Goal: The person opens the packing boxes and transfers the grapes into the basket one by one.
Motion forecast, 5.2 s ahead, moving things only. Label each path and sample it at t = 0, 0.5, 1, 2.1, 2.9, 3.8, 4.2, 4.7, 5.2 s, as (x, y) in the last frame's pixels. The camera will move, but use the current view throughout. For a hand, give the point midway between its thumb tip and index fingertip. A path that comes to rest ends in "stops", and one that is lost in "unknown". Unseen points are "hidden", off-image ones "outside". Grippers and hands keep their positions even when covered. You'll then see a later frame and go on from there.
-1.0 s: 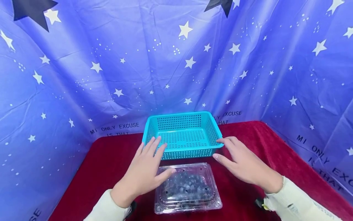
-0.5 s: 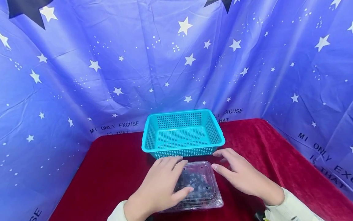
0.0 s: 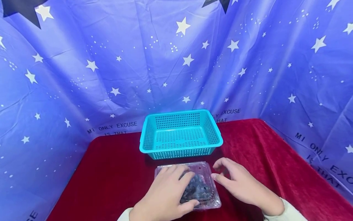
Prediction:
left hand: (201, 189) (204, 196) (206, 201) (205, 200) (206, 200) (205, 200) (205, 199) (201, 199) (192, 201)
right hand: (218, 173) (220, 181) (224, 188) (229, 207) stops

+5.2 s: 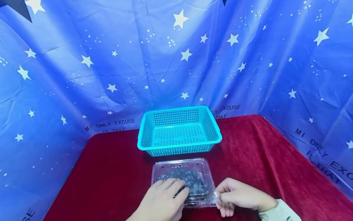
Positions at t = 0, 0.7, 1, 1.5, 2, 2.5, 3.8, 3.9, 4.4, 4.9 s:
left hand: (190, 199) (180, 200) (176, 200) (172, 200) (168, 199) (169, 199) (170, 196) (170, 195) (168, 191) (165, 187)

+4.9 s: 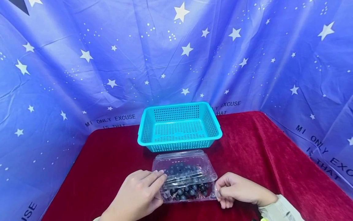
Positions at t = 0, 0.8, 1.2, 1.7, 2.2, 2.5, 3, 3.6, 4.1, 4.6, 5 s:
left hand: (165, 183) (163, 174) (162, 168) (159, 160) (157, 154) (156, 148) (157, 140) (155, 136) stops
right hand: (226, 199) (226, 200) (226, 200) (226, 200) (226, 200) (226, 200) (226, 200) (226, 199) (226, 199) (228, 194) (222, 187)

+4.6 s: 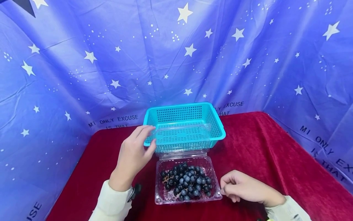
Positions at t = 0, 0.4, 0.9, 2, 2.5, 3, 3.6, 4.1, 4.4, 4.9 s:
right hand: (232, 195) (226, 188) (214, 183) (185, 196) (184, 198) (183, 197) (183, 199) (187, 199) (186, 197) (186, 194)

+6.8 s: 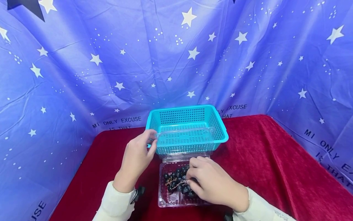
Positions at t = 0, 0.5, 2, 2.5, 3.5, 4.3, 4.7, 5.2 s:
large bunch of dark grapes: (194, 187) (195, 186) (199, 183) (199, 184) (200, 183) (201, 181) (202, 179) (205, 177)
right hand: (193, 183) (195, 180) (201, 173) (201, 171) (205, 167) (208, 165) (210, 163) (213, 160)

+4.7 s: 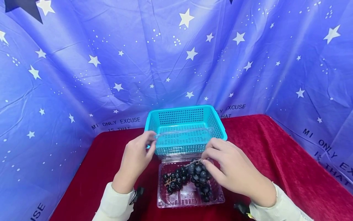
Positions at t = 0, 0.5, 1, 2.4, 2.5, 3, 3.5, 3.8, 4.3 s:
large bunch of dark grapes: (201, 179) (203, 177) (207, 171) (226, 156) (227, 155) (230, 153) (228, 147) (229, 140) (227, 133)
right hand: (208, 163) (211, 160) (217, 155) (238, 140) (239, 140) (240, 137) (240, 131) (241, 124) (239, 115)

